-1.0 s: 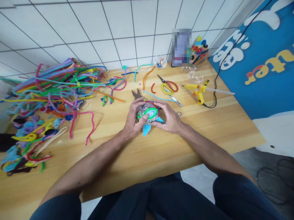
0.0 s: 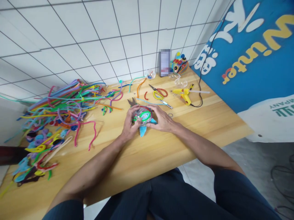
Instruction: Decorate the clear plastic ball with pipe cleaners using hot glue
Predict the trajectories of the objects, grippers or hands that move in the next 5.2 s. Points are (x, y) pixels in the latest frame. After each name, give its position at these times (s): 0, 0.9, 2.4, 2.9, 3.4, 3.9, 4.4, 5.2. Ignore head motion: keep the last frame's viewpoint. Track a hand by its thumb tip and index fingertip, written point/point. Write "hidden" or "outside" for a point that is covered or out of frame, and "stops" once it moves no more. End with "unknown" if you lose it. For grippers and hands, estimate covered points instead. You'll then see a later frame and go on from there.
left hand: (141, 119)/(140, 109) (143, 120)/(141, 110) (142, 117)/(140, 111) (138, 115)/(136, 106) (139, 137)/(136, 126) (164, 178)/(162, 153) (159, 154)/(161, 145) (160, 156)/(163, 153)
right hand: (146, 125)/(145, 107) (150, 117)/(147, 117) (149, 118)/(145, 115) (154, 109)/(151, 109) (160, 102)/(158, 102) (146, 175)/(141, 176) (163, 121)/(162, 124) (157, 95)/(156, 96)

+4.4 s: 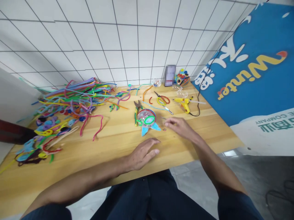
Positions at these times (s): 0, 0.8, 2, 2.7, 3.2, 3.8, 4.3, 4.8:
left hand: (158, 151)/(161, 144) (159, 153)/(162, 152) (151, 139)/(152, 143) (157, 144)/(156, 147) (155, 141)/(154, 145) (148, 122)/(146, 115) stops
right hand: (164, 123)/(163, 126) (161, 100)/(160, 102) (153, 139)/(151, 140) (158, 142)/(158, 146) (158, 140)/(158, 143) (155, 121)/(154, 123) (155, 121)/(154, 122) (153, 119)/(154, 120)

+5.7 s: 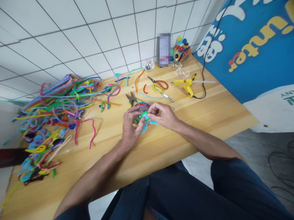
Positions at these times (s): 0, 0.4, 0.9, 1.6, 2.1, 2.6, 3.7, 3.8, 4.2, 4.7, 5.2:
yellow hot glue gun: (185, 84) (185, 84) (185, 84) (185, 84) (185, 84) (185, 84) (187, 81) (191, 77) (169, 100) (165, 111) (163, 113)
left hand: (144, 118)/(141, 114) (144, 118)/(141, 114) (143, 117)/(140, 114) (149, 121)/(141, 111) (147, 119)/(137, 110) (146, 120)/(138, 107) (149, 121)/(138, 105) stops
right hand: (147, 115)/(149, 114) (146, 115)/(149, 115) (148, 113)/(150, 113) (147, 114)/(146, 116) (154, 117)/(154, 120) (177, 103)/(179, 101) (187, 86)/(189, 86) (187, 85)/(188, 86) (165, 108)/(167, 108) (166, 116)/(161, 111) (167, 116)/(162, 114)

